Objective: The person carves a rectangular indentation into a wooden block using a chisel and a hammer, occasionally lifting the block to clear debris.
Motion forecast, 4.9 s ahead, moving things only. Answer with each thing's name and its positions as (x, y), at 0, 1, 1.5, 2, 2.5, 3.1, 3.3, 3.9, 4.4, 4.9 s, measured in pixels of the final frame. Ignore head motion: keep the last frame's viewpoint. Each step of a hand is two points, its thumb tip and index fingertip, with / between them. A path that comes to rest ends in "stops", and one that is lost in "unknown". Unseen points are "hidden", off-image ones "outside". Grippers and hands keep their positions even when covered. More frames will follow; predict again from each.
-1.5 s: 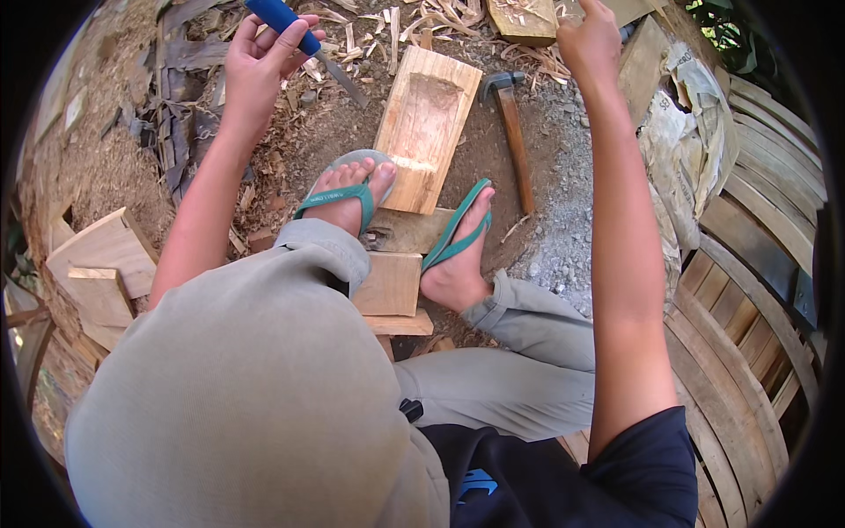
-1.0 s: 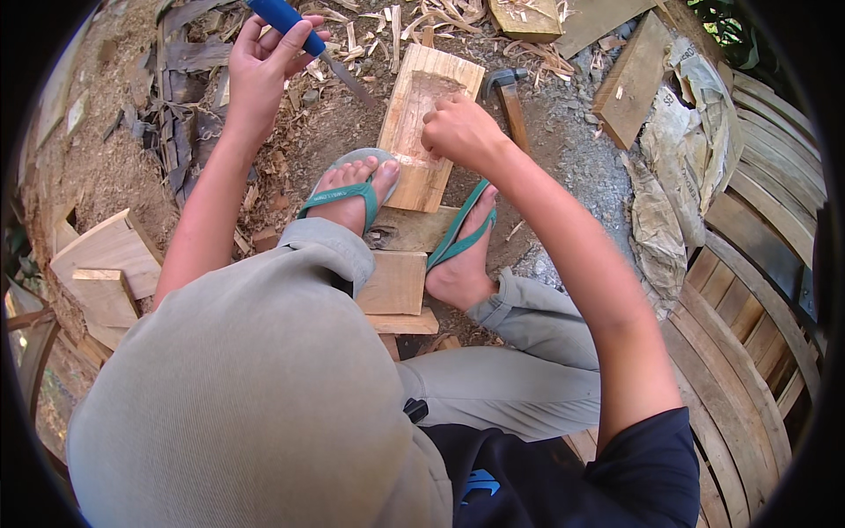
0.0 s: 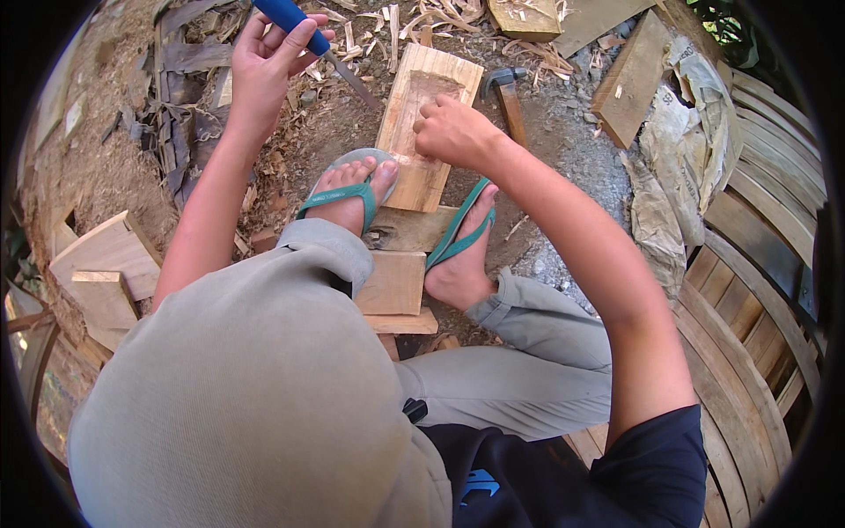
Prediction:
blue-handled chisel: (332, 54) (390, 74) (424, 76) (426, 73) (453, 83) (433, 83) (437, 84) (453, 88) (465, 92) (478, 96)
claw hammer with wooden handle: (512, 119) (512, 119) (520, 129) (563, 151) (631, 210) (613, 202) (608, 203) (544, 170) (557, 153) (536, 185)
right hand: (433, 149)/(438, 147) (526, 138)/(543, 124) (511, 153)/(531, 137) (554, 170)/(555, 170) (609, 223)/(606, 236) (590, 216)/(581, 211) (592, 218)/(580, 214) (547, 224)/(560, 158) (564, 218)/(579, 153) (557, 223)/(570, 163)

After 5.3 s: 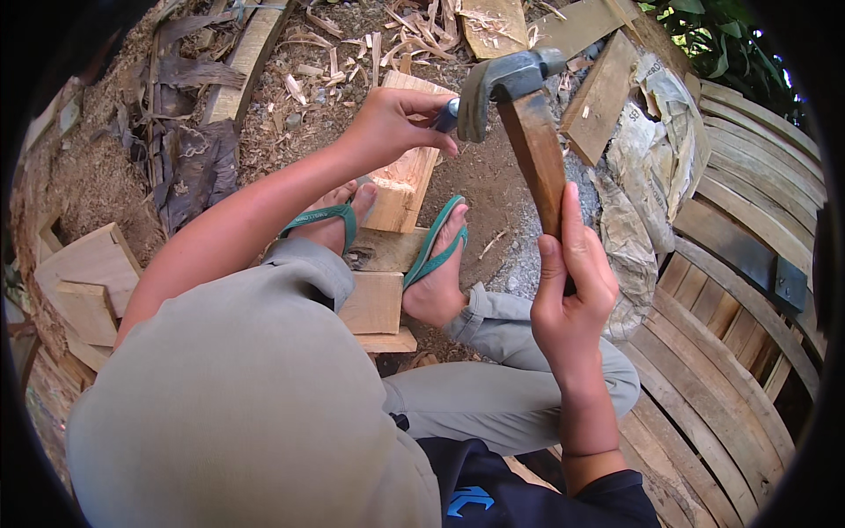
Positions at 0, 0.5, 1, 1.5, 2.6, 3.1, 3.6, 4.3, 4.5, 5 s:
blue-handled chisel: (444, 121) (371, 96) (410, 85) (406, 100) (427, 78) (429, 65) (416, 61) (448, 70) (441, 71) (462, 80)
claw hammer with wooden handle: (543, 169) (544, 170) (548, 172) (538, 164) (523, 140) (540, 101) (534, 47) (540, 49) stops
left hand: (454, 142)/(460, 120) (371, 77)/(354, 62) (403, 76)/(418, 46) (415, 109)/(418, 84) (435, 96)/(435, 70) (453, 79)/(432, 60) (427, 40)/(416, 32) (463, 57)/(460, 51) (460, 53)/(456, 44) (475, 71)/(471, 62)
right hand: (542, 237)/(561, 183) (550, 227)/(563, 182) (554, 219)/(565, 181) (540, 222)/(557, 171) (536, 205)/(550, 147) (558, 150)/(561, 111) (550, 62)/(540, 47) (565, 40)/(550, 27) (559, 46)/(546, 39) (570, 49)/(558, 40)

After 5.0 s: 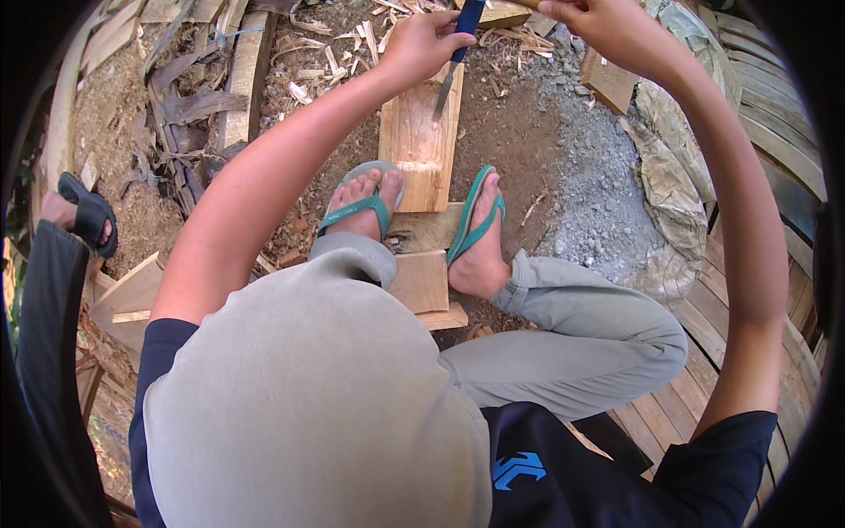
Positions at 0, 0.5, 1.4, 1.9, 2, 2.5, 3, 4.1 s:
blue-handled chisel: (459, 50) (431, 55) (446, 65) (441, 59) stops
claw hammer with wooden handle: (526, 3) (539, 2) (543, 9) (538, 11) (513, 19) outside hidden outside
left hand: (469, 38)/(464, 30) (435, 39)/(425, 19) (460, 58)/(442, 27) (453, 46)/(439, 22) (455, 43)/(441, 21) (456, 41)/(439, 20) (453, 41)/(435, 22) (454, 46)/(434, 26)
right hand: outside (554, 5)/outside (573, 39)/(549, 3) (560, 37)/(538, 3) (550, 29)/(530, 1) outside outside outside

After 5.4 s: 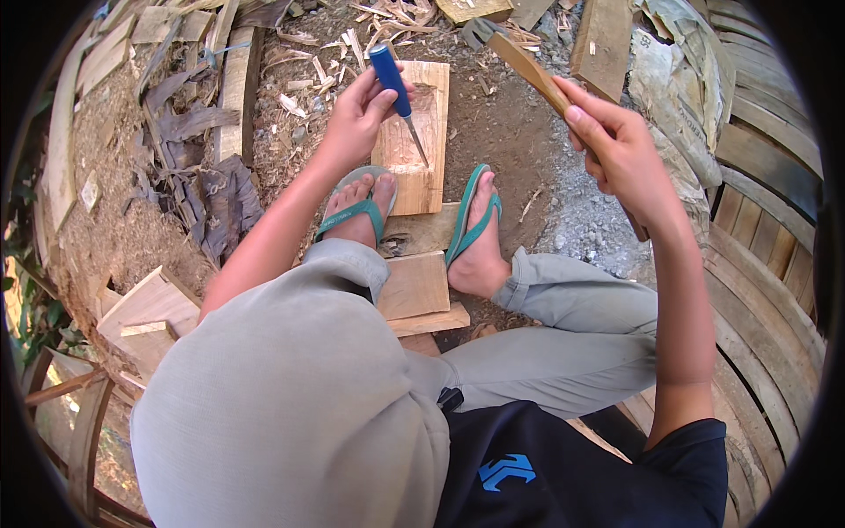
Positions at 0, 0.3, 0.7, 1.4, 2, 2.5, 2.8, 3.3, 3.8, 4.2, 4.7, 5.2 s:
blue-handled chisel: (400, 104) (388, 114) (388, 108) (407, 129) (433, 127) (394, 90) (412, 95) (416, 133) (387, 128) (387, 130) (387, 131) hidden
claw hammer with wooden handle: (557, 100) (571, 151) (577, 178) (558, 179) (495, 175) (548, 169) (586, 175) (531, 169) (515, 164) (513, 162) (506, 164) (419, 166)
left hand: (392, 87)/(396, 66) (378, 101)/(380, 79) (384, 100)/(384, 80) (415, 136)/(417, 116) (440, 152)/(447, 125) (394, 74)/(390, 61) (417, 90)/(416, 68) (423, 153)/(434, 125) (391, 141)/(390, 117) stops
right hand: (570, 109)/(556, 80) (586, 171)/(575, 140) (587, 200)/(580, 173) (572, 203)/(564, 168) (512, 233)/(507, 181) (556, 227)/(566, 178) (586, 212)/(594, 173) (545, 223)/(550, 174) (533, 219)/(538, 167) (531, 219)/(536, 165) (525, 221)/(530, 165) (484, 214)/(444, 165)

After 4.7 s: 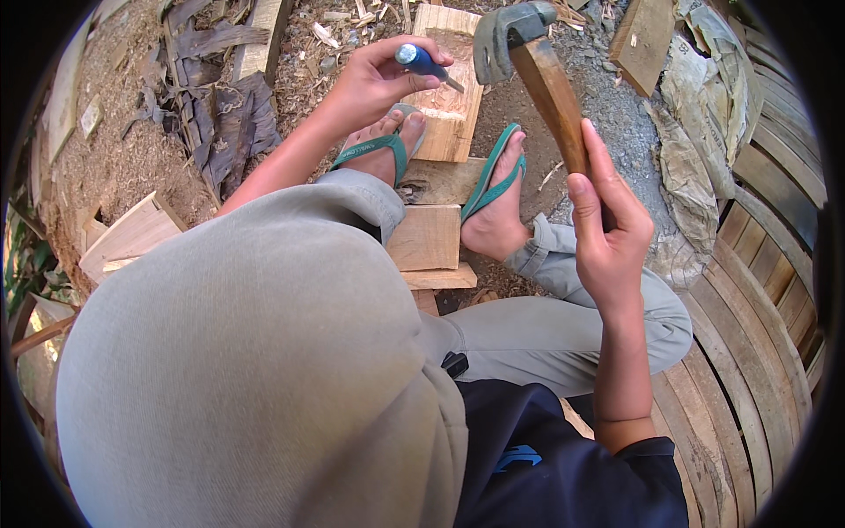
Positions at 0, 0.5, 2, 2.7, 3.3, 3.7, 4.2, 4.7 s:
blue-handled chisel: (432, 67) hidden (439, 46) (438, 45) (451, 46) (516, 68) (428, 32) (435, 36)
claw hammer with wooden handle: (561, 115) (476, 95) (590, 116) (522, 65) (500, 49) (596, 84) (585, 86) (576, 71)
left hand: (435, 82)/(441, 57) (437, 80)/(438, 60) (442, 54)/(444, 30) (444, 56)/(445, 34) (466, 58)/(467, 42) (516, 92)/(519, 59) (430, 34)/(431, 16) (438, 39)/(441, 19)
right hand: (571, 175)/(584, 121) (533, 159)/(508, 98) (598, 169)/(609, 125) (563, 128)/(558, 62) (550, 115)/(519, 58) (614, 137)/(616, 85) (603, 140)/(606, 91) (600, 131)/(601, 79)

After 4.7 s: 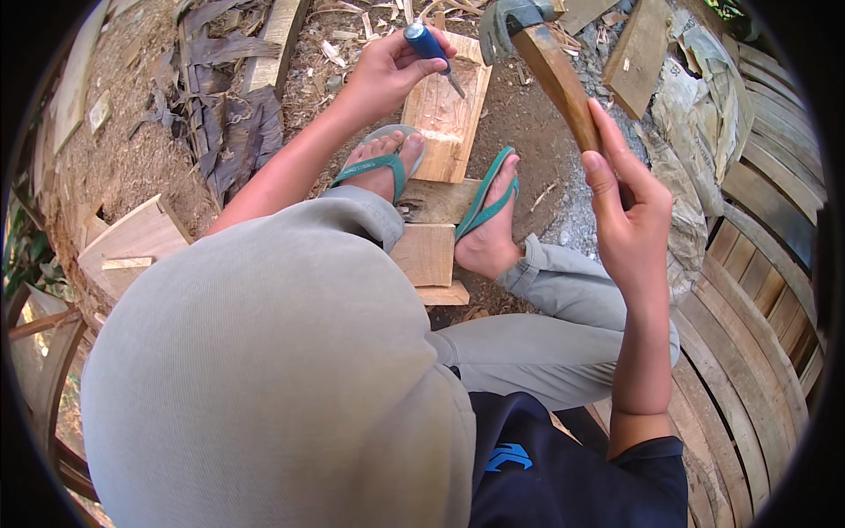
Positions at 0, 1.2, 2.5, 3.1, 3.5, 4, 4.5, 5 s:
blue-handled chisel: (438, 61) (455, 73) (441, 57) (445, 60) (448, 64) (466, 61) (451, 48) (436, 36)
claw hammer with wooden handle: (568, 99) (511, 96) (584, 108) (586, 101) (571, 97) (532, 91) (546, 110) (615, 141)
left hand: (441, 64)/(445, 44) (468, 89)/(463, 77) (445, 61)/(447, 39) (453, 70)/(455, 49) (457, 76)/(461, 53) (478, 83)/(475, 67) (498, 94)/(491, 74) (449, 38)/(442, 13)
right hand: (589, 155)/(591, 106) (550, 152)/(533, 95) (597, 163)/(603, 118) (600, 161)/(603, 114) (588, 154)/(595, 101) (566, 161)/(555, 103) (576, 172)/(576, 117) (618, 189)/(626, 151)

